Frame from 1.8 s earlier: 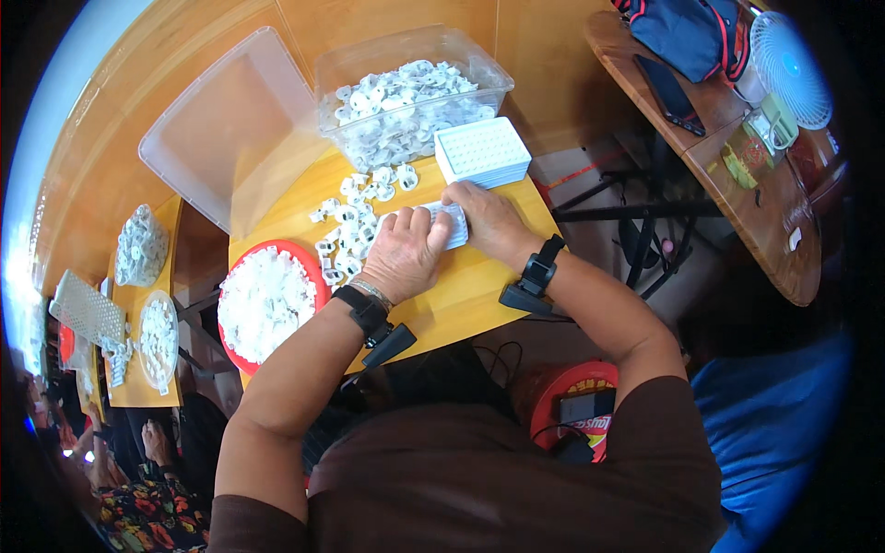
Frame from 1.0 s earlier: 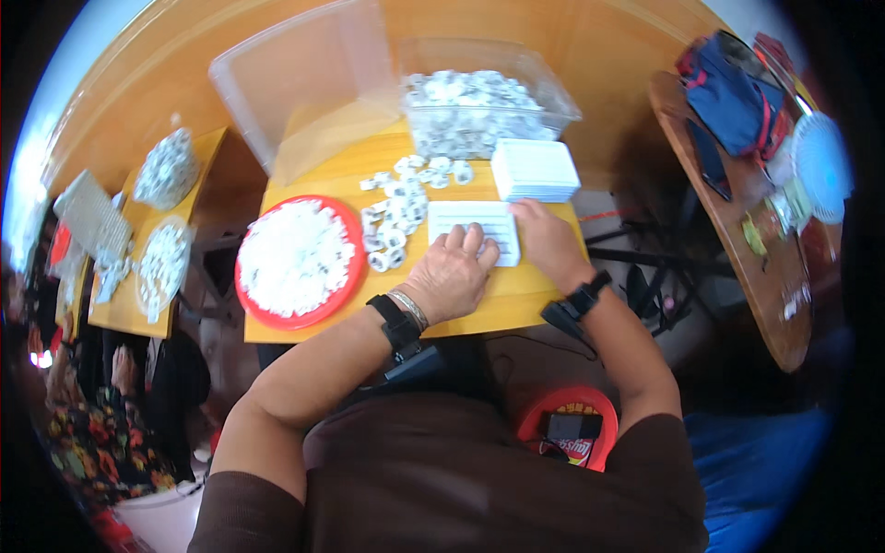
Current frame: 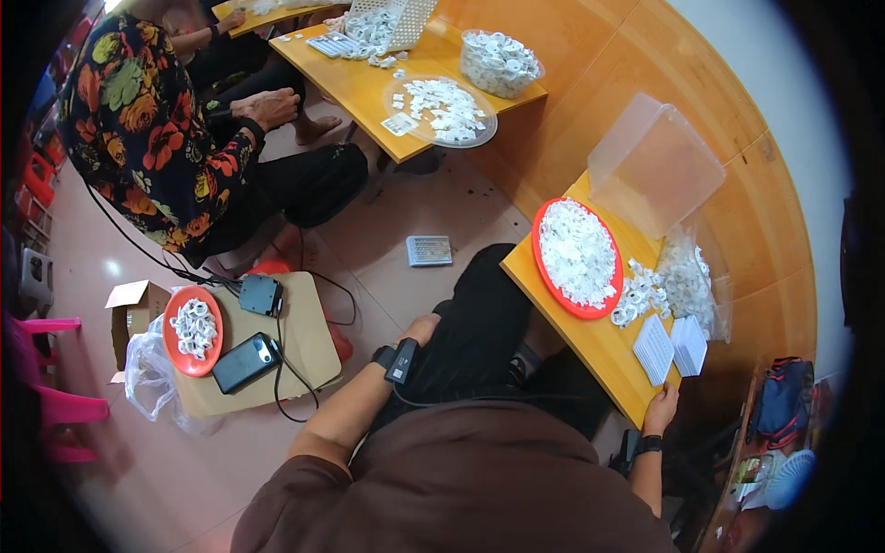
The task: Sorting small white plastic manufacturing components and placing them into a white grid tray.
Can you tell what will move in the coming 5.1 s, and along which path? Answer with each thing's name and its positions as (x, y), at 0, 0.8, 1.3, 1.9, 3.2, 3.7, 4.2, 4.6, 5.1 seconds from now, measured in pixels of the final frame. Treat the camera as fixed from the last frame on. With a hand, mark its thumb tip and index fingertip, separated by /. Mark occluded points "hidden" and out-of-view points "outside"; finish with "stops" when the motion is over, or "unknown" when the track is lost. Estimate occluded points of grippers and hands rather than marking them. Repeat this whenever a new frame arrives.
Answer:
left hand: (442, 319)/(445, 322) (409, 315)/(418, 324) (401, 307)/(406, 318) (363, 306)/(366, 315) (347, 280)/(353, 288) (389, 236)/(379, 215) (372, 263)/(356, 243) (372, 282)/(359, 253) (346, 296)/(326, 283)
right hand: (663, 392)/(665, 384) (659, 394)/(662, 387) (653, 392)/(657, 385) (649, 392)/(654, 386) (652, 396)/(657, 389) (527, 371)/(516, 365) (421, 307)/(417, 306) (425, 314)/(427, 316) (446, 323)/(449, 327)

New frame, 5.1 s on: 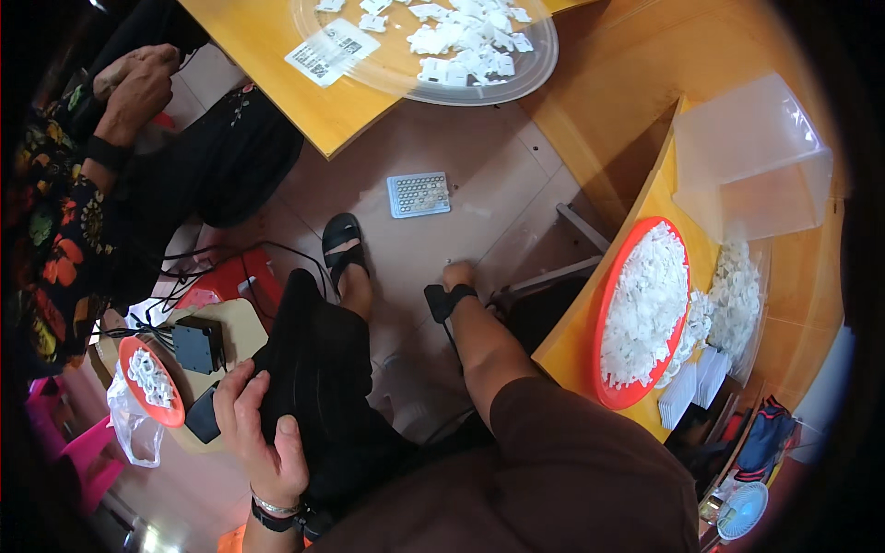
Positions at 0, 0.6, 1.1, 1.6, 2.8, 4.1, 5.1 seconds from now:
white grid tray lid: (678, 395) (678, 395) (678, 395) (678, 395) (678, 395) (680, 394) (711, 398)
left hand: (291, 419)/(261, 380) (271, 420)/(245, 374) (270, 422)/(245, 385) (289, 406)/(268, 364) (577, 258)/(574, 206) (580, 280)/(575, 230) (582, 278)/(587, 231)
right hand: (447, 266)/(451, 268) (451, 262)/(455, 260) (432, 262)/(434, 260) (396, 257)/(396, 253) (641, 414)/(641, 409) (664, 420)/(665, 420) (711, 421)/(707, 419)

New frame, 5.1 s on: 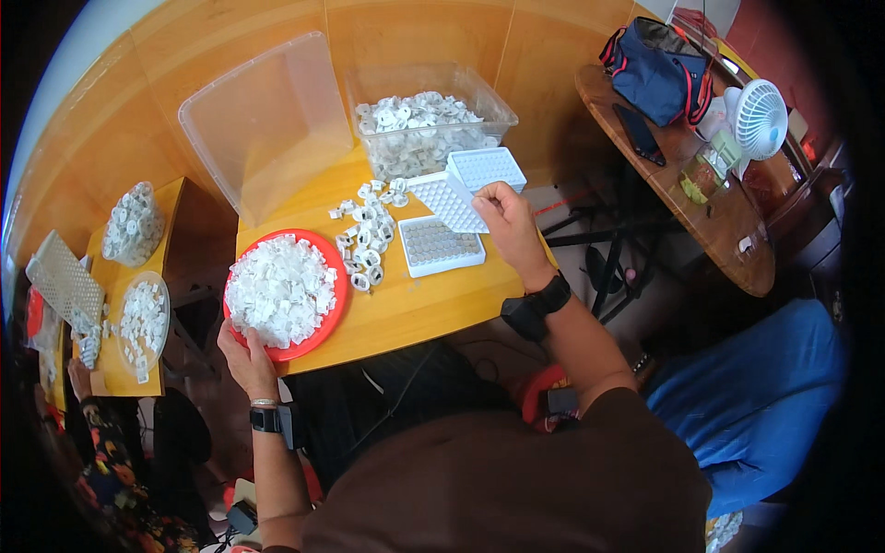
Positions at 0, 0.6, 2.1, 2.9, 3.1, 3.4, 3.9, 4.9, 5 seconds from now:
white grid tray lid: (449, 200) (499, 136) (482, 169) stops
red plate of white parts: (286, 293) (286, 295) (287, 292) (285, 294) (289, 290) (288, 286) (294, 279) stops
small metal button cell: (371, 293) (371, 293) (371, 293) (371, 293) (371, 293) (369, 300) (366, 310) (377, 247) (370, 245)
pile of round white plastic housings: (369, 229) (369, 229) (369, 229) (381, 207) stops
left hand: (248, 331)/(228, 318) (247, 343)/(227, 328) (247, 355)/(227, 330) (249, 346)/(235, 322) (247, 336)/(234, 316) (243, 336)/(233, 318) (244, 326)/(234, 304) (247, 342)/(229, 317) (248, 343)/(231, 321)
right hand: (478, 203)/(479, 206) (523, 151)/(526, 148) (430, 232)/(430, 217) (366, 250)/(365, 250) (370, 231)/(369, 228) (379, 294)/(372, 288) (386, 318)/(382, 314) (393, 258)/(391, 255) (387, 258)/(385, 255)

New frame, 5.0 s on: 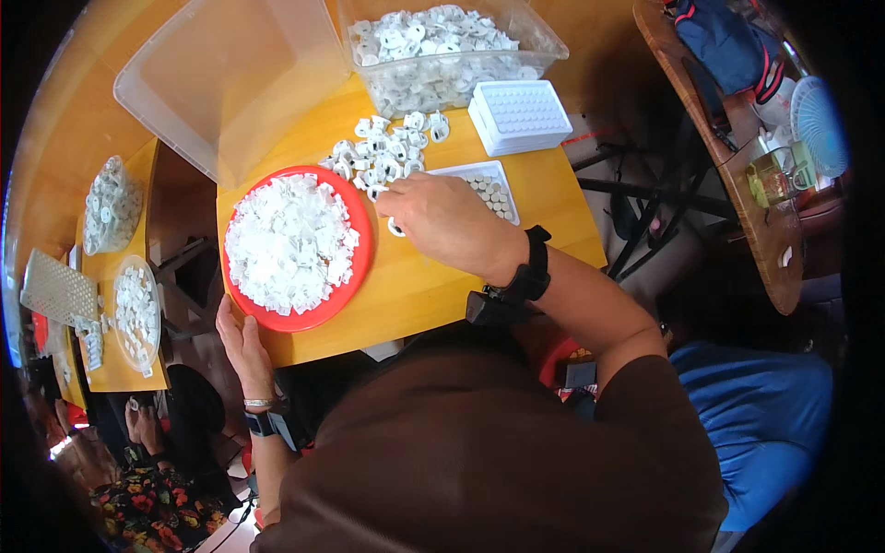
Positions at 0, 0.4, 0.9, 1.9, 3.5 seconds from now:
small metal button cell: (379, 206) (433, 184) (448, 178) hidden hidden
round white plastic housing: (396, 227) (396, 227) (396, 227) (370, 228) (330, 299)
left hand: (248, 316)/(226, 292) (260, 314)/(238, 289) (255, 317)/(235, 292) (225, 299)/(220, 265) (309, 302)/(328, 286)
right hand: (402, 220)/(398, 217) (442, 179)/(449, 180) (460, 171)/(460, 174) (381, 220)/(392, 218) (504, 170)/(504, 169)

